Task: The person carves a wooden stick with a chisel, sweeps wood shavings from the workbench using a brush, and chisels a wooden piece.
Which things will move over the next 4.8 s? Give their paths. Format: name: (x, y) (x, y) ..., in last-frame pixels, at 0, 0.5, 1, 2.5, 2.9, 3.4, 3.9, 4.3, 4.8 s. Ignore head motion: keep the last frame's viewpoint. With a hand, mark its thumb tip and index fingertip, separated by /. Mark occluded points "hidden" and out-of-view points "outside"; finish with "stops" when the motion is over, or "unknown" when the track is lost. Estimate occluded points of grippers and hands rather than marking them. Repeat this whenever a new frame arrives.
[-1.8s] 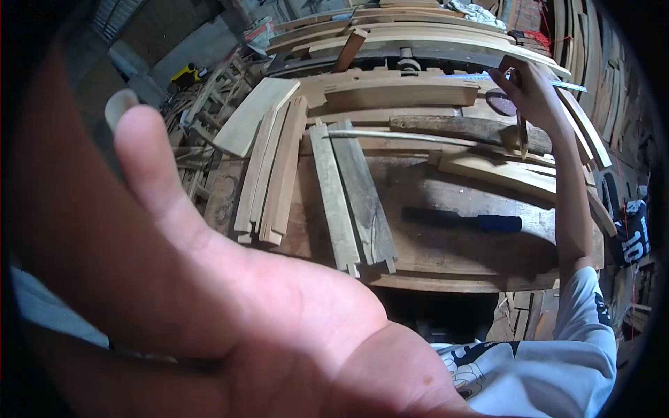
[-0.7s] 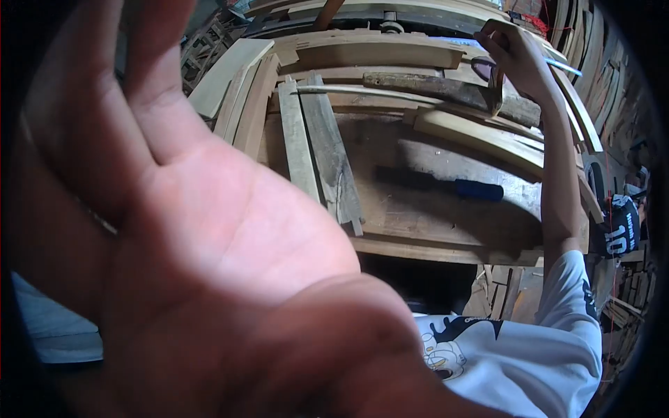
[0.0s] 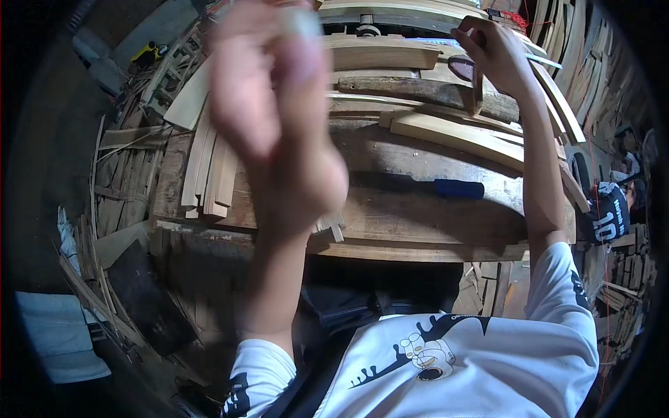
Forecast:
paintbrush with brown wooden handle: (478, 82) (498, 91) (498, 95) (474, 101) (486, 104) (487, 104) (491, 105) (483, 100) (430, 78)
left hand: (281, 45)/outside (417, 109)/(396, 81) (414, 99)/(394, 73) (404, 99)/(393, 73) (395, 91)/(394, 74) (395, 89)/(393, 73) (393, 90)/(391, 73) (411, 90)/(401, 65) (432, 93)/(419, 73)
right hand: (455, 32)/(464, 37) (458, 23)/(471, 30) (454, 26)/(475, 41) (439, 40)/(454, 53) (446, 34)/(464, 47) (439, 38)/(454, 44) (454, 38)/(463, 39) (452, 34)/(463, 40) (419, 42)/(420, 46)

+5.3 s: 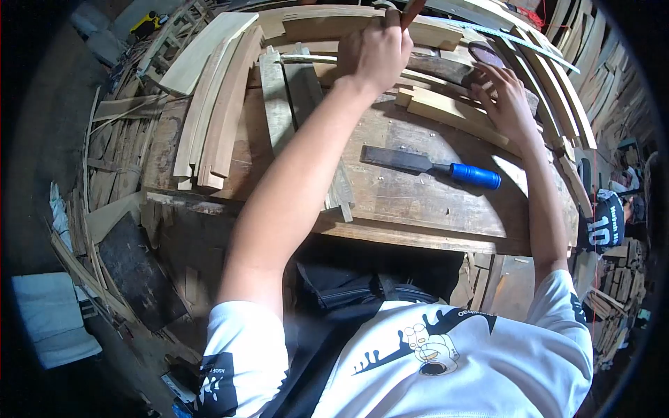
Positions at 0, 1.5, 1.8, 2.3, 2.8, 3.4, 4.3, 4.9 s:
paintbrush with brown wooden handle: (408, 19) hidden (413, 16) (471, 52) (494, 75) (506, 82) (478, 79) (506, 84)
rough weathered wooden log: (444, 68) (471, 78) (470, 79) (471, 77) (460, 78) (449, 74) (443, 69) (440, 71)
left hand: (405, 32)/(396, 28) (442, 50)/(428, 53) (400, 30)/(384, 39) (448, 67)/(442, 48) (427, 67)/(422, 41) (421, 72)/(413, 47) (417, 73)/(415, 50) (407, 69)/(398, 47)
right hand: (478, 85)/(478, 65) (485, 90)/(481, 59) (483, 89)/(480, 65) (472, 92)/(475, 64) (534, 63)/(524, 56) (537, 69)/(535, 64) (509, 81)/(504, 74) (530, 79)/(528, 72)

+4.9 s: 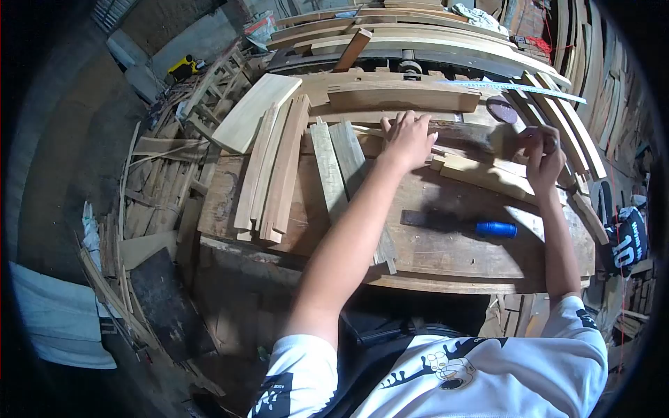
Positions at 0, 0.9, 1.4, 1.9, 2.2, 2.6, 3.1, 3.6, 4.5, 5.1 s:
paintbrush with brown wooden handle: (516, 142) (513, 141) (516, 141) (514, 145) (505, 146) (503, 145) (516, 144) (484, 144) (474, 142) (489, 137)
left hand: (435, 137)/(426, 117) (439, 143)/(426, 116) (435, 142)/(426, 116) (436, 144)/(427, 117) (436, 144)/(426, 117) (435, 143)/(426, 118) (435, 143)/(426, 119) (440, 149)/(428, 115) (441, 149)/(428, 115) (446, 150)/(429, 116)
right hand: (536, 133)/(535, 127) (534, 128)/(532, 123) (535, 128)/(530, 126) (530, 135)/(528, 135) (519, 140)/(518, 138) (511, 140)/(513, 132) (525, 132)/(527, 129) (511, 136)/(506, 134) (499, 135)/(494, 134) (514, 126)/(510, 122)

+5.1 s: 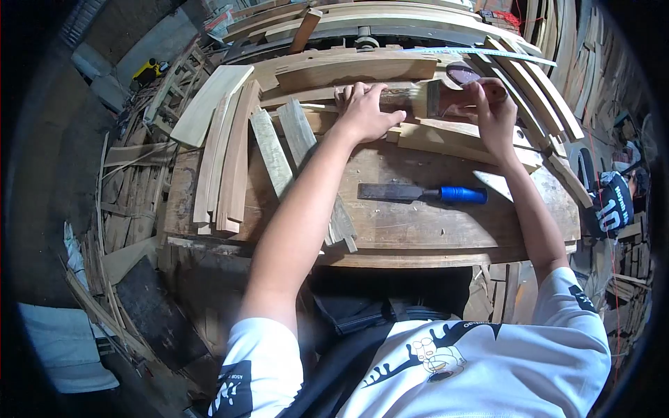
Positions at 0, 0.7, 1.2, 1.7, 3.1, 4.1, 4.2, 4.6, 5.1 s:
paintbrush with brown wooden handle: (447, 99) (439, 99) (375, 76) (371, 78) (372, 77) (371, 76) (365, 73) (380, 78) (366, 76)
rough weathered wooden log: (418, 101) (433, 100) (434, 99) (434, 101) (428, 100) (440, 100) (439, 100) (449, 101) (449, 107)
left hand: (402, 118)/(383, 86) (423, 115)/(426, 84) (383, 83)/(377, 82) (370, 82)/(370, 77) (377, 80)/(374, 80) (381, 79)/(379, 70) (376, 79)/(375, 71) (393, 83)/(391, 76) (377, 81)/(370, 79)
right hand: (474, 85)/(469, 82) (435, 105)/(442, 90) (454, 111)/(453, 91) (455, 110)/(452, 91) (457, 112)/(450, 89) (455, 113)/(450, 84) (455, 113)/(450, 82) (461, 113)/(451, 84) (518, 97)/(523, 48)

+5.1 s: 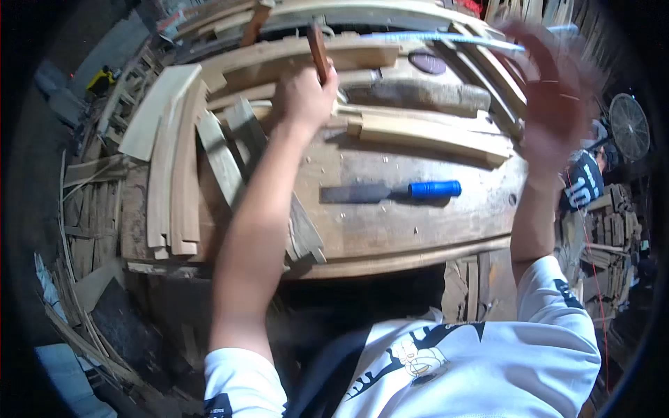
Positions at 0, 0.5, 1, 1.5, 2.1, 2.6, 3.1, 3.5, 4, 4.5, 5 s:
paintbrush with brown wooden handle: (322, 67) (321, 66) (313, 72) (314, 78) (317, 77) (331, 75) (337, 76) (348, 80) (355, 86) (353, 86) (369, 85)
left hand: (334, 72)/(326, 70) (332, 69)/(326, 68) (323, 76)/(321, 71) (329, 73)/(324, 66) (329, 79)/(322, 71) (344, 72)/(337, 78) (343, 78)/(339, 72) (351, 86)/(350, 71) (354, 87)/(343, 76) (351, 95)/(343, 81) (374, 95)/(363, 82)
right hand: (514, 92)/(521, 37) (539, 51)/outside unknown

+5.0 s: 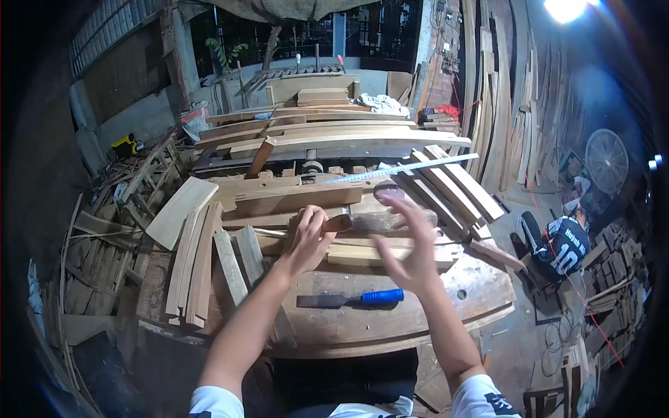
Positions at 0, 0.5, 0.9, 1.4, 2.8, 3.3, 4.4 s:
paintbrush with brown wooden handle: (330, 225) (385, 214) (380, 214) (409, 212) (388, 219) (382, 223) (374, 227)
left hand: (333, 232)/(326, 223) (352, 241)/(338, 205) (346, 246)/(335, 216) (345, 244)/(335, 217) (371, 286)/(387, 253) (368, 301)/(386, 260) (328, 338)/(354, 279)
right hand: (373, 239)/(386, 195) (393, 195)/(395, 186) (393, 195)/(390, 193) (423, 191)/(420, 193) (376, 218)/(381, 216) (372, 221)/(377, 219) (366, 239)/(371, 224)

